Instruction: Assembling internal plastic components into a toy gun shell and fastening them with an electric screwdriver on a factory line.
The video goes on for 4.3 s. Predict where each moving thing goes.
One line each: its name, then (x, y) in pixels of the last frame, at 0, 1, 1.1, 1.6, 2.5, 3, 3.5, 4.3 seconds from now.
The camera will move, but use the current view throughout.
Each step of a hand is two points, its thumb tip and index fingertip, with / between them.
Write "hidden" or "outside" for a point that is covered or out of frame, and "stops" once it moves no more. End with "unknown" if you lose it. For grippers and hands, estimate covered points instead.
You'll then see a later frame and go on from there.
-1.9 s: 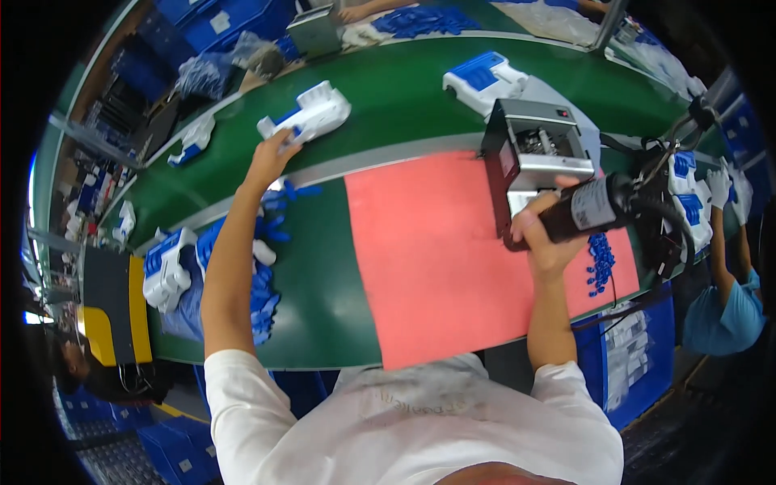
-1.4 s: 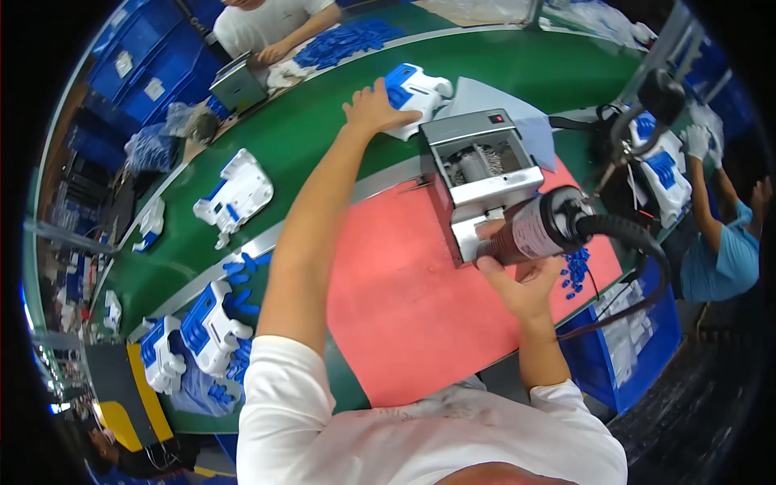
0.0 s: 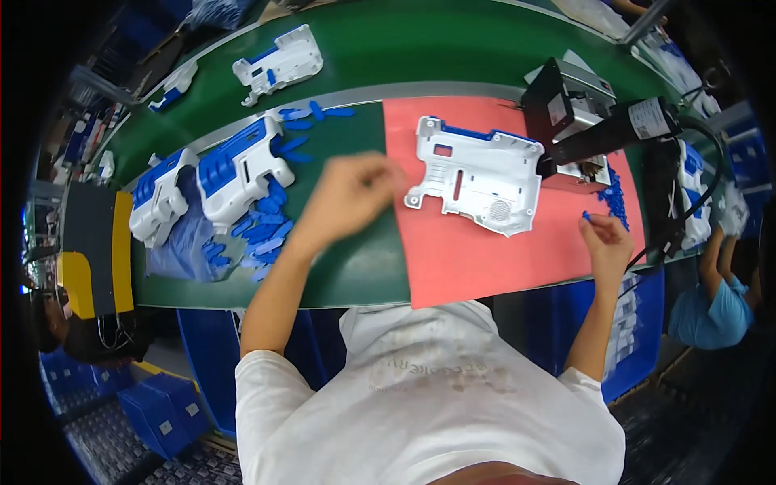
long blue plastic insert: hidden (399, 167) (400, 168) (401, 168) (445, 165) (468, 184) (463, 183) (459, 184)
small blue plastic button: (587, 217) (446, 179) (447, 181) (451, 193) (451, 193) hidden hidden hidden
left hand: (395, 186)/(398, 179) (408, 170)/(401, 156) (410, 172)/(402, 158) (411, 171)/(402, 157) (461, 172)/(452, 154) (451, 226)/(455, 192) (445, 225)/(460, 196) (441, 224)/(456, 197)
right hand: (581, 219)/(587, 214) (465, 189)/(469, 180) (465, 191)/(469, 182) (462, 185)/(454, 163) (465, 158)/(457, 149) (475, 170)/(472, 157) (467, 177)/(463, 167) (461, 178)/(460, 169)

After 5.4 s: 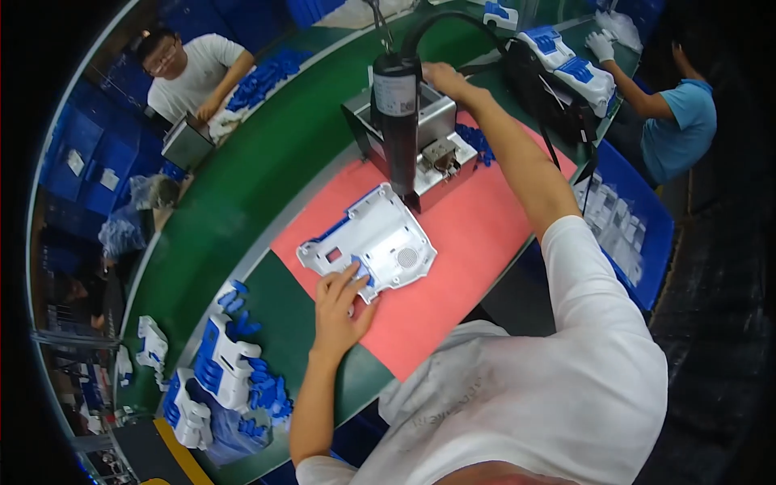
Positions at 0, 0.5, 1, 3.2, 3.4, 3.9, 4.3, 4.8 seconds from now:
left hand: (372, 302)/(364, 281) (368, 304)/(361, 283) (369, 306)/(361, 286) (379, 117)/(377, 112) (361, 122)/(354, 120) (330, 134)/(324, 138) (303, 147)/(299, 152) (217, 202)/(219, 208)
right hand: (425, 85)/(412, 71) (439, 71)/(441, 67) (487, 79)/(489, 75) (480, 98)/(477, 79) (498, 104)/(495, 89) (508, 138)/(505, 133) (495, 162)/(491, 158) (475, 192)/(470, 183)

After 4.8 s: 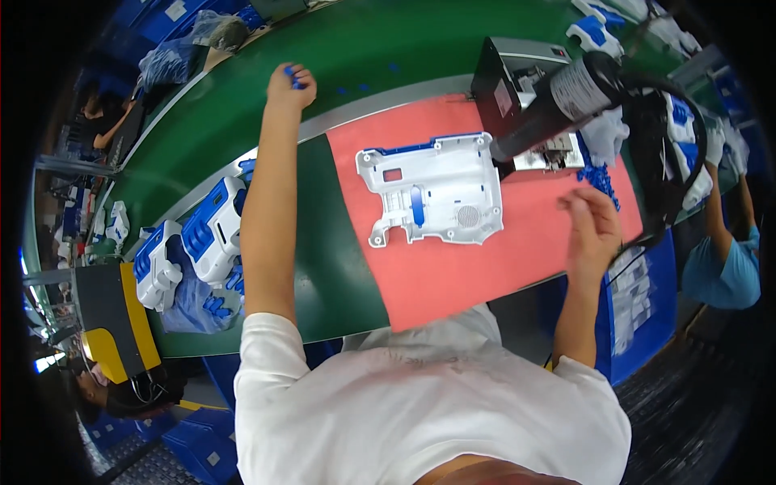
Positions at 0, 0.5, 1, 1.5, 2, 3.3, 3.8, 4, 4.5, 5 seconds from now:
black electric screwdriver: (560, 104) (560, 104) (560, 104) (560, 104) (560, 104) (514, 104) (618, 143) (661, 161) (617, 133) (391, 149)
handful of small blue plastic pieces: (293, 78) hidden hidden hidden (290, 118) hidden hidden hidden hidden hidden
left hand: (294, 59)/(294, 66) (337, 81)/(310, 98) (347, 92)/(334, 96) (314, 94)/(298, 107) (290, 91)/(300, 128) (591, 216)/(592, 204) (415, 240)/(419, 207) (417, 236)/(422, 211) (421, 236)/(423, 211) (427, 237)/(427, 212)
right hand: (569, 202)/(569, 190) (368, 68)/(378, 65) (334, 76)/(347, 78) (573, 182)/(571, 191) (583, 197)/(579, 193) (491, 127)/(500, 86) (616, 103)/(641, 85) (637, 124)/(673, 104) (594, 119)/(623, 87) (415, 131)/(437, 77)

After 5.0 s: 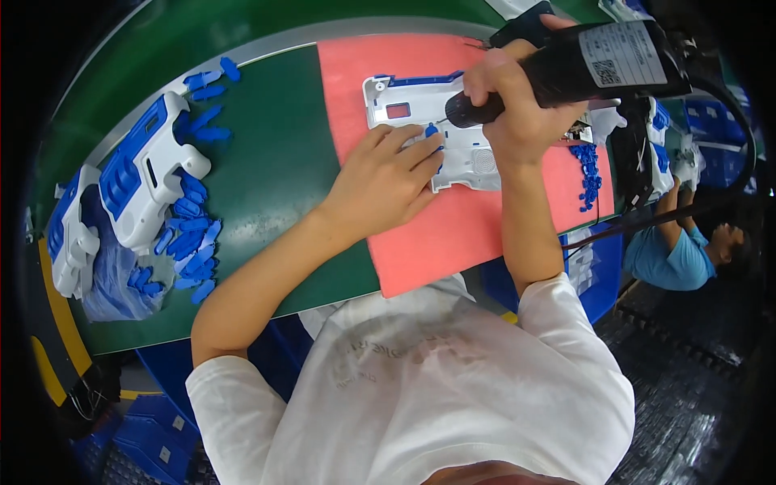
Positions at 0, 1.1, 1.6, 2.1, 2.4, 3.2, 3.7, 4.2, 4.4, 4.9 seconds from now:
white and blue toy gun shell: (439, 131) (450, 124) (443, 122) (433, 127) (431, 128) (427, 120) (441, 122) (430, 128) stops
black electric screwdriver: (567, 72) (684, 177) (668, 139) (582, 99) (570, 105) (580, 122) (661, 141) (579, 103) (560, 101) (555, 103)
left hand: (427, 188)/(432, 159) (423, 189)/(432, 158) (416, 185)/(425, 154) (423, 188)/(427, 156) (423, 188)/(427, 158) (422, 190)/(425, 156) (419, 186)/(426, 154) (423, 189)/(439, 136) (423, 188)/(432, 140) (424, 187)/(430, 141)
right hand: (490, 59)/(540, 16) (661, 132)/(666, 131) (634, 114)/(659, 105) (505, 89)/(555, 43) (490, 97)/(538, 49) (509, 108)/(567, 74) (632, 115)/(662, 105) (501, 111)/(563, 57) (486, 93)/(536, 40) (476, 95)/(527, 44)

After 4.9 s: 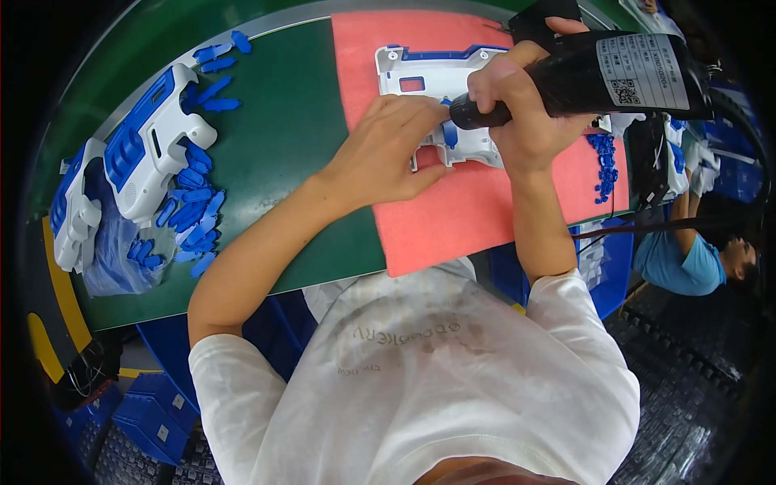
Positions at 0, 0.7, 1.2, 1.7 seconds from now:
white and blue toy gun shell: (445, 105) (444, 107) (470, 102) (465, 104)
black electric screwdriver: (580, 80) (574, 93) (696, 152) (665, 167)
left hand: (438, 164)/(447, 116) (441, 167)/(447, 122) (434, 168)/(448, 132) (439, 170)/(456, 131)
right hand: (498, 68)/(551, 21) (473, 83)/(523, 38) (677, 117)/(707, 120) (625, 129)/(674, 96)

